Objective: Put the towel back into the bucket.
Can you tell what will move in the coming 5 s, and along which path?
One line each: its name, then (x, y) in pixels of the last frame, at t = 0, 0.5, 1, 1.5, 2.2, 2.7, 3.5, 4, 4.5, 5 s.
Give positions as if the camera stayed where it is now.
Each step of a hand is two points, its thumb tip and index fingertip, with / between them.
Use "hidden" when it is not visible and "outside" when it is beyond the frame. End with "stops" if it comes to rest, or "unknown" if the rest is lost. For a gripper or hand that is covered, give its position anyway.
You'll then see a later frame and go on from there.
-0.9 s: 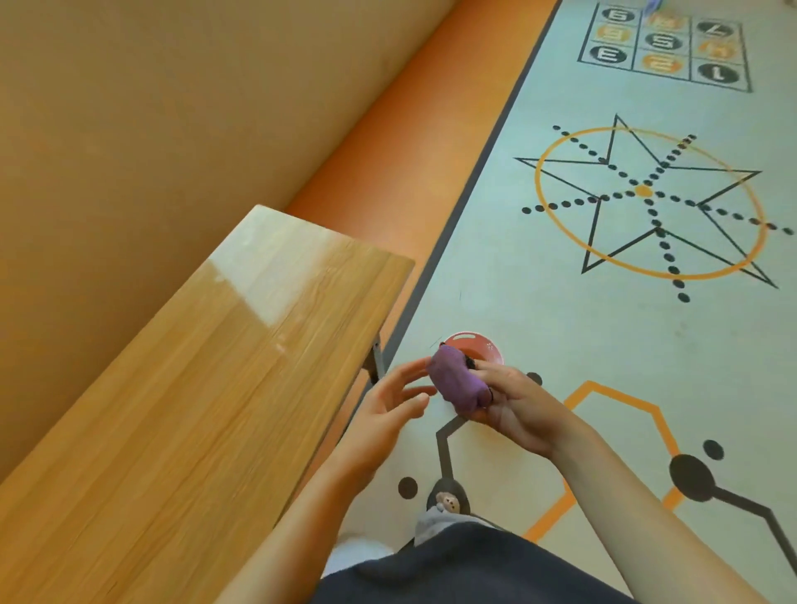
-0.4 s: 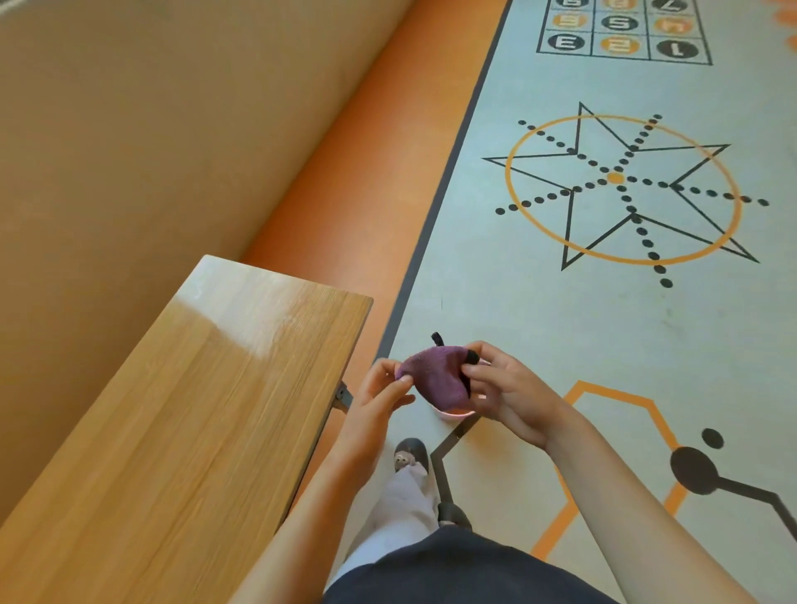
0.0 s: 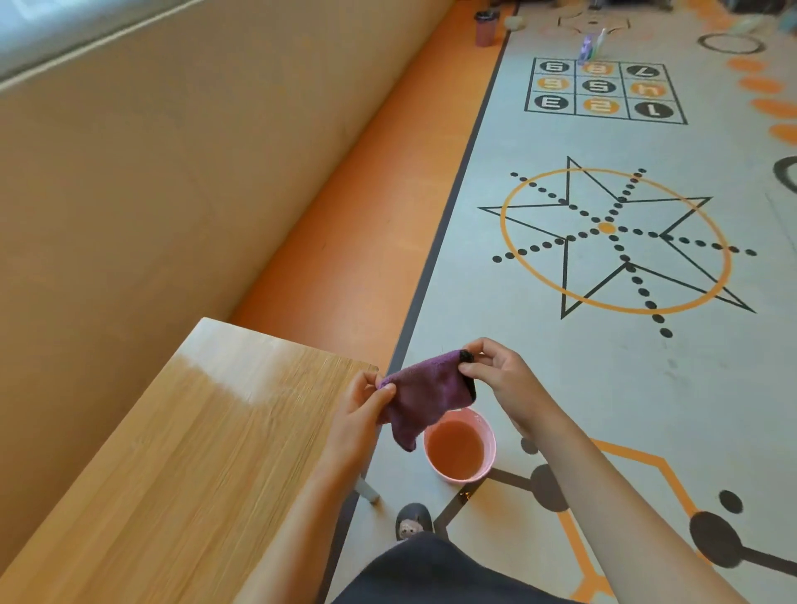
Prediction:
purple towel with black trim: (427, 392) (410, 342) (444, 318) (460, 335) (453, 353) (459, 345) (446, 407) (437, 453) (426, 458) (427, 457)
left hand: (389, 387)/(388, 392) (389, 339)/(397, 328) (415, 332)/(416, 308) (410, 324)/(434, 321) (415, 357)/(418, 354) (419, 338)/(425, 338) (429, 426)/(423, 403) (417, 465)/(416, 450) (412, 473)/(411, 463) (428, 478)/(424, 471)
right hand: (460, 361)/(455, 364) (426, 305)/(426, 304) (469, 285)/(462, 286) (488, 337)/(473, 302) (473, 339)/(465, 330) (485, 338)/(480, 329) (468, 410)/(456, 391) (454, 459)/(447, 449) (440, 459)/(437, 453) (441, 467)/(437, 456)

